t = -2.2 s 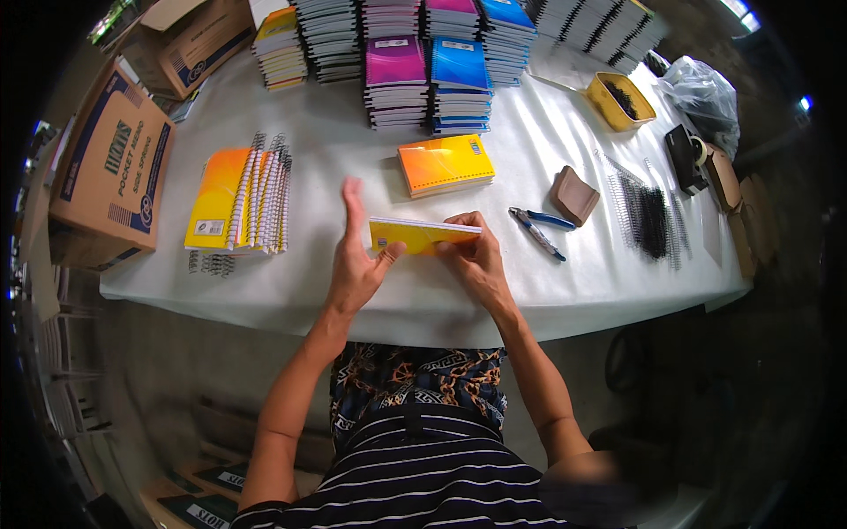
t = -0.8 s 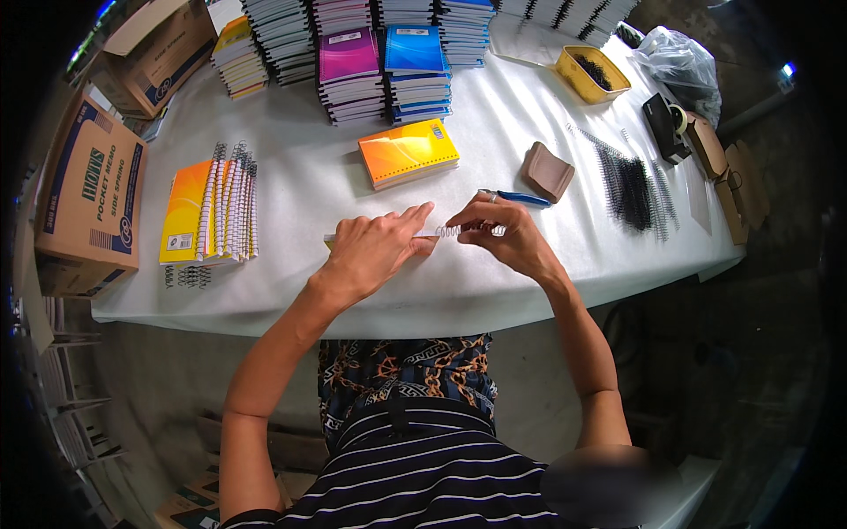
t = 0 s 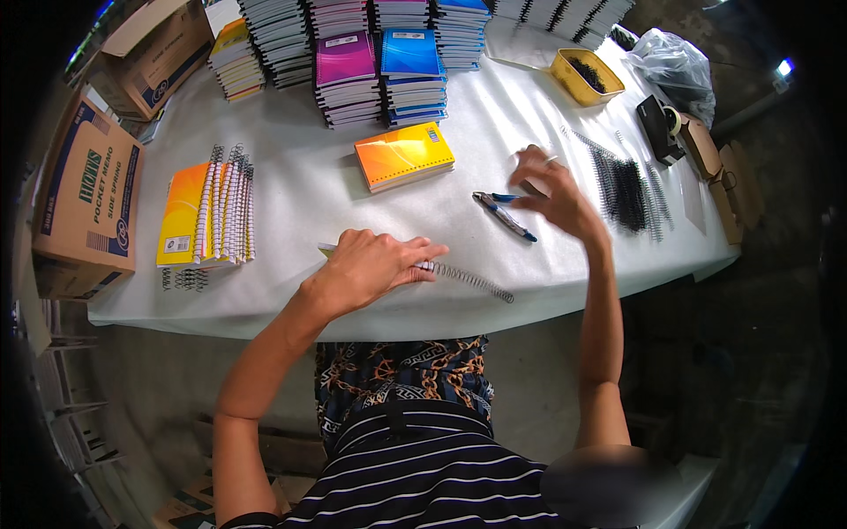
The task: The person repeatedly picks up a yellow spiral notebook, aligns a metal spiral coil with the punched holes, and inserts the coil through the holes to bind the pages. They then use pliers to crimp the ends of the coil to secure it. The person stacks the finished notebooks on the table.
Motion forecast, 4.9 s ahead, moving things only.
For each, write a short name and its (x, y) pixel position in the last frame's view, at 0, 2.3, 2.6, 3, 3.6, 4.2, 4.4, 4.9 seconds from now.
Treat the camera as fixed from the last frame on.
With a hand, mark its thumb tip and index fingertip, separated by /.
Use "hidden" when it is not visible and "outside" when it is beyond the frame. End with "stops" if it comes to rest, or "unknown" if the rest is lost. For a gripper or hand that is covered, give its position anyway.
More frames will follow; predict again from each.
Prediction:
yellow-orange notebook: (377, 261) (370, 251) (335, 162) (397, 170) (401, 159) (115, 216) (90, 278) (164, 229)
blue-handled pliers: (502, 210) (502, 210) (502, 210) (448, 241) (412, 221) (505, 211) stops
brown curved pad: (532, 173) (403, 221) (546, 162) (540, 152) stops
black spiral coil: (466, 278) (375, 249) (332, 158) (419, 184) (418, 165) (125, 210) (101, 268) (144, 238)
left hand: (426, 283)/(440, 243) (373, 248)/(358, 190) (365, 180)/(372, 140) (415, 218)/(410, 172) (403, 201)/(400, 153) (181, 220)/(148, 174) (147, 263)/(149, 183) (174, 194)/(173, 175)
right hand: (513, 208)/(516, 187) (427, 220)/(409, 215) (533, 178)/(537, 157) (447, 255)/(450, 228) (419, 227)/(418, 227) (474, 197)/(477, 174) (267, 261)/(260, 140) (233, 192)/(243, 161)

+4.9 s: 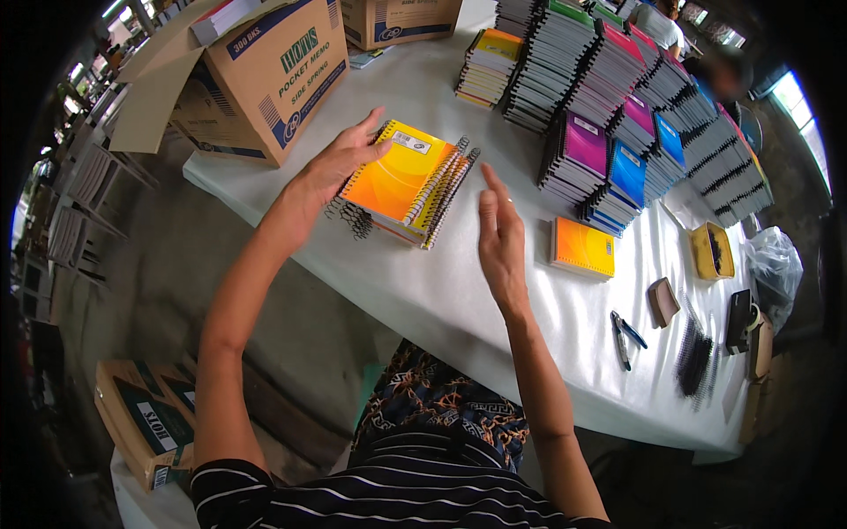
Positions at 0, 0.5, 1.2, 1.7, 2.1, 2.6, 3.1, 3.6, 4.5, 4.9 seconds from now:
yellow-orange notebook: (397, 172) (409, 182) (393, 174) (413, 172) stops
yellow-orange notebook: (584, 246) (584, 246) (584, 246) (584, 246) (580, 249) (602, 259) (531, 296) (528, 295) (538, 309) (538, 306)
black spiral coil: (367, 161) (380, 171) (360, 167) (386, 157) stops
left hand: (393, 141)/(383, 119) (395, 126)/(408, 138) (436, 117)/(409, 118) (395, 112)/(421, 149) (394, 65)/(374, 36) (601, 266)/(606, 222) (528, 292)/(523, 222) (517, 291)/(516, 220) (536, 317)/(565, 295) (535, 314)/(564, 282)
right hand: (475, 193)/(482, 169) (467, 173)/(453, 162) (361, 251)/(369, 247) (466, 171)/(434, 173) (596, 260)/(609, 268) (601, 260)/(609, 238) (530, 311)/(537, 300) (533, 309)/(545, 303) (686, 321)/(693, 325) (687, 327)/(691, 331)

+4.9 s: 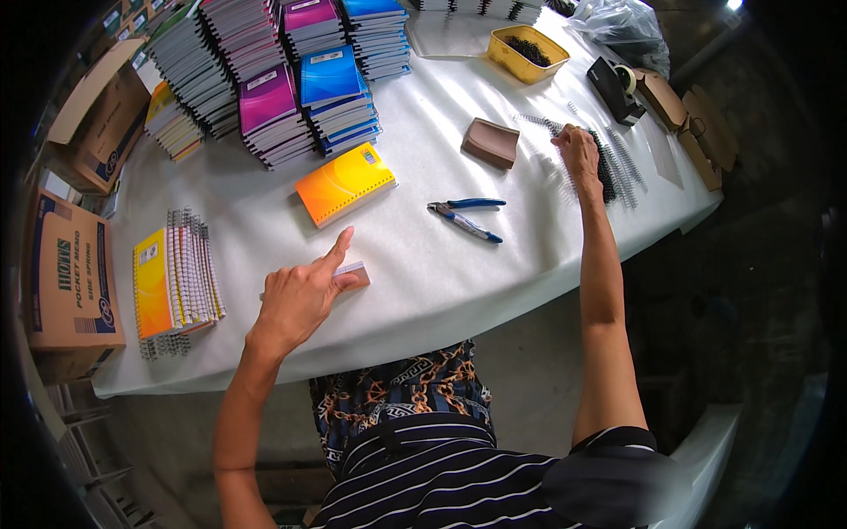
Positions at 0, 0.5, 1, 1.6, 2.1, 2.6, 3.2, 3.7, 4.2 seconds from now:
yellow-orange notebook: (333, 278) (330, 281) (328, 282) (315, 284) (324, 305) (318, 309) (325, 280) (326, 273) (318, 273)
brown curved pad: (490, 143) (490, 143) (490, 143) (490, 143) (488, 141) (435, 155) (359, 260) (344, 242) (334, 237)
black spiral coil: hidden (543, 123) (394, 251) (374, 262) (423, 295) (410, 292) (399, 267) (393, 262) (360, 257)
left hand: (346, 282)/(346, 230) (351, 274)/(349, 223) (358, 275)/(357, 225) (373, 277)/(366, 222) (376, 309)/(394, 269) (357, 302)/(355, 241) (350, 284)/(334, 223) (336, 277)/(319, 220) (329, 273)/(266, 210)
right hand: (556, 140)/(564, 140) (538, 124)/(535, 119) (393, 258)/(381, 251) (380, 259)/(381, 251) (501, 162)/(494, 139) (445, 165)/(430, 150) (404, 254)/(371, 247) (378, 247)/(357, 240) (401, 211)/(355, 220)

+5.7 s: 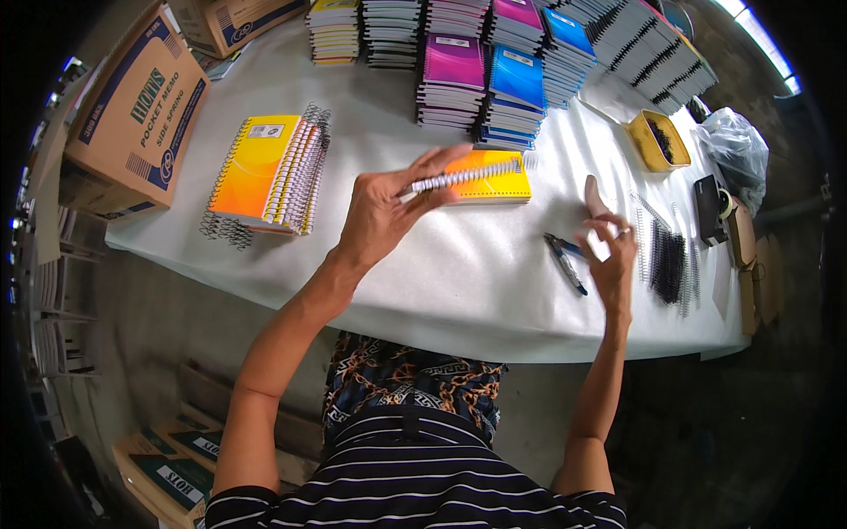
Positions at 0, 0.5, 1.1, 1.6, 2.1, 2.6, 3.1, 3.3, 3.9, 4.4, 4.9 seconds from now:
yellow-orange notebook: (461, 175) (482, 188) (481, 185) (266, 129) (254, 162) stops
yellow-orange notebook: (490, 183) (490, 183) (490, 183) (490, 183) (495, 168) (463, 186) (447, 243) (453, 243) (466, 250) (463, 248) (456, 242)
blue-handled pliers: (565, 257) (498, 258) (482, 251) (555, 233) (556, 245) stops
black spiral coil: (472, 173) (494, 202) (496, 195) (284, 130) (281, 161) stops
black spiral coil: hidden hidden hidden hidden hidden hidden hidden hidden (650, 221) (521, 250) (502, 246)
left hand: (458, 203)/(465, 157) (488, 230)/(494, 185) (479, 223)/(488, 182) (282, 186)/(272, 119) (298, 231)/(283, 143) (480, 192)/(477, 139) (442, 254)/(411, 174) (445, 233)/(398, 151) (472, 257)/(496, 212) (467, 249)/(504, 213) (479, 254)/(505, 211)
right hand: (576, 241)/(588, 222) (496, 269)/(505, 246) (487, 251)/(484, 254) (551, 235)/(556, 218) (522, 166)/(535, 184) (525, 179)/(559, 146) (450, 248)/(464, 237) (452, 250)/(464, 239) (639, 220)/(648, 215) (505, 256)/(502, 239) (507, 256)/(511, 243)

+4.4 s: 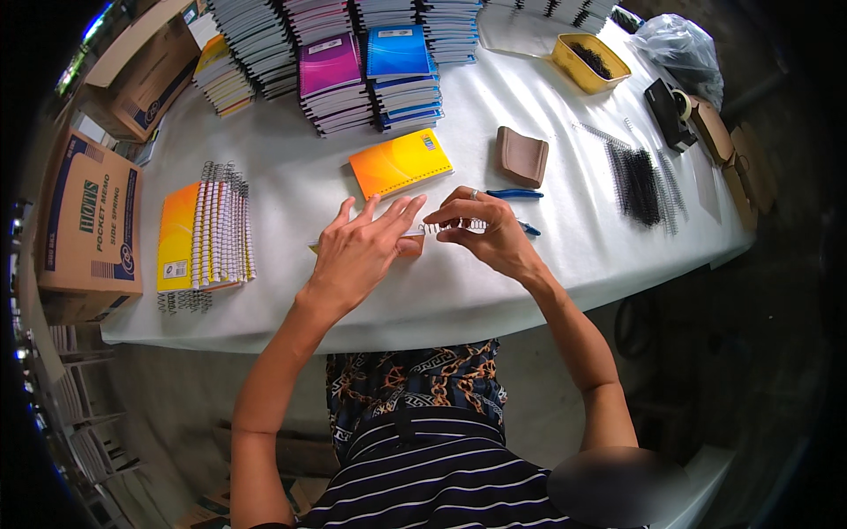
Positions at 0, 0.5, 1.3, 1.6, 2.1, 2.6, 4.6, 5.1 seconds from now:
yellow-orange notebook: (384, 246) (374, 243) (381, 254) (386, 247) (384, 246) (378, 246) (385, 170) (392, 170)
blue-handled pliers: (516, 205) (516, 205) (516, 205) (516, 205) (516, 205) (516, 205) (490, 209) (418, 233)
brown curved pad: (521, 156) (521, 156) (441, 233) (440, 224) (440, 221) (403, 220) (535, 154) (535, 154)
black spiral coil: (453, 225) (432, 228) (468, 256) (470, 249) (443, 241) (420, 242) (411, 185) (416, 178)
left hand: (400, 243)/(422, 194) (413, 243)/(422, 192) (393, 264)/(398, 202) (396, 256)/(396, 190) (384, 255)/(384, 189) (370, 247)/(334, 183) (409, 214)/(402, 173) (402, 213)/(394, 168)
right hand: (439, 237)/(427, 221) (441, 236)/(440, 222) (448, 242)/(434, 222) (469, 229)/(433, 222) (450, 220)/(429, 216) (418, 204)/(411, 200) (495, 224)/(495, 199) (417, 241)/(419, 237)

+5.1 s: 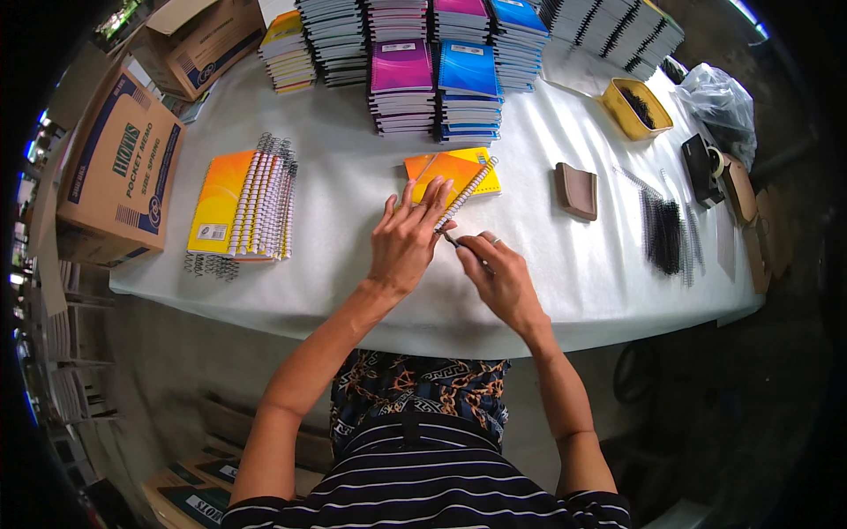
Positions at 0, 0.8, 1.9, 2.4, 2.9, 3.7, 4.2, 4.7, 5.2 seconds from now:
yellow-orange notebook: (447, 181) (221, 191) (218, 198) stops
yellow-orange notebook: (474, 172) (474, 172) (460, 169) (426, 226) (419, 248) (417, 263) (432, 246) (421, 266) (434, 263)
blue-handled pliers: (459, 246) (534, 237) stops
black spiral coil: (466, 193) (218, 174) (195, 202) stops
left hand: (446, 224)/(449, 180) (148, 218)/(169, 139) (342, 223)/(326, 140) (421, 237)/(425, 222) (387, 262)/(385, 204) (403, 270)/(400, 219) (438, 266)/(449, 205) (429, 267)/(451, 236) (428, 261)/(444, 210)
right hand: (459, 254)/(461, 250) (266, 228)/(257, 153) (484, 164)/(503, 164) (428, 225)/(423, 202) (454, 257)/(454, 244) (437, 269)/(441, 265) (424, 264)/(429, 246) (632, 201)/(642, 200) (661, 194)/(664, 193)

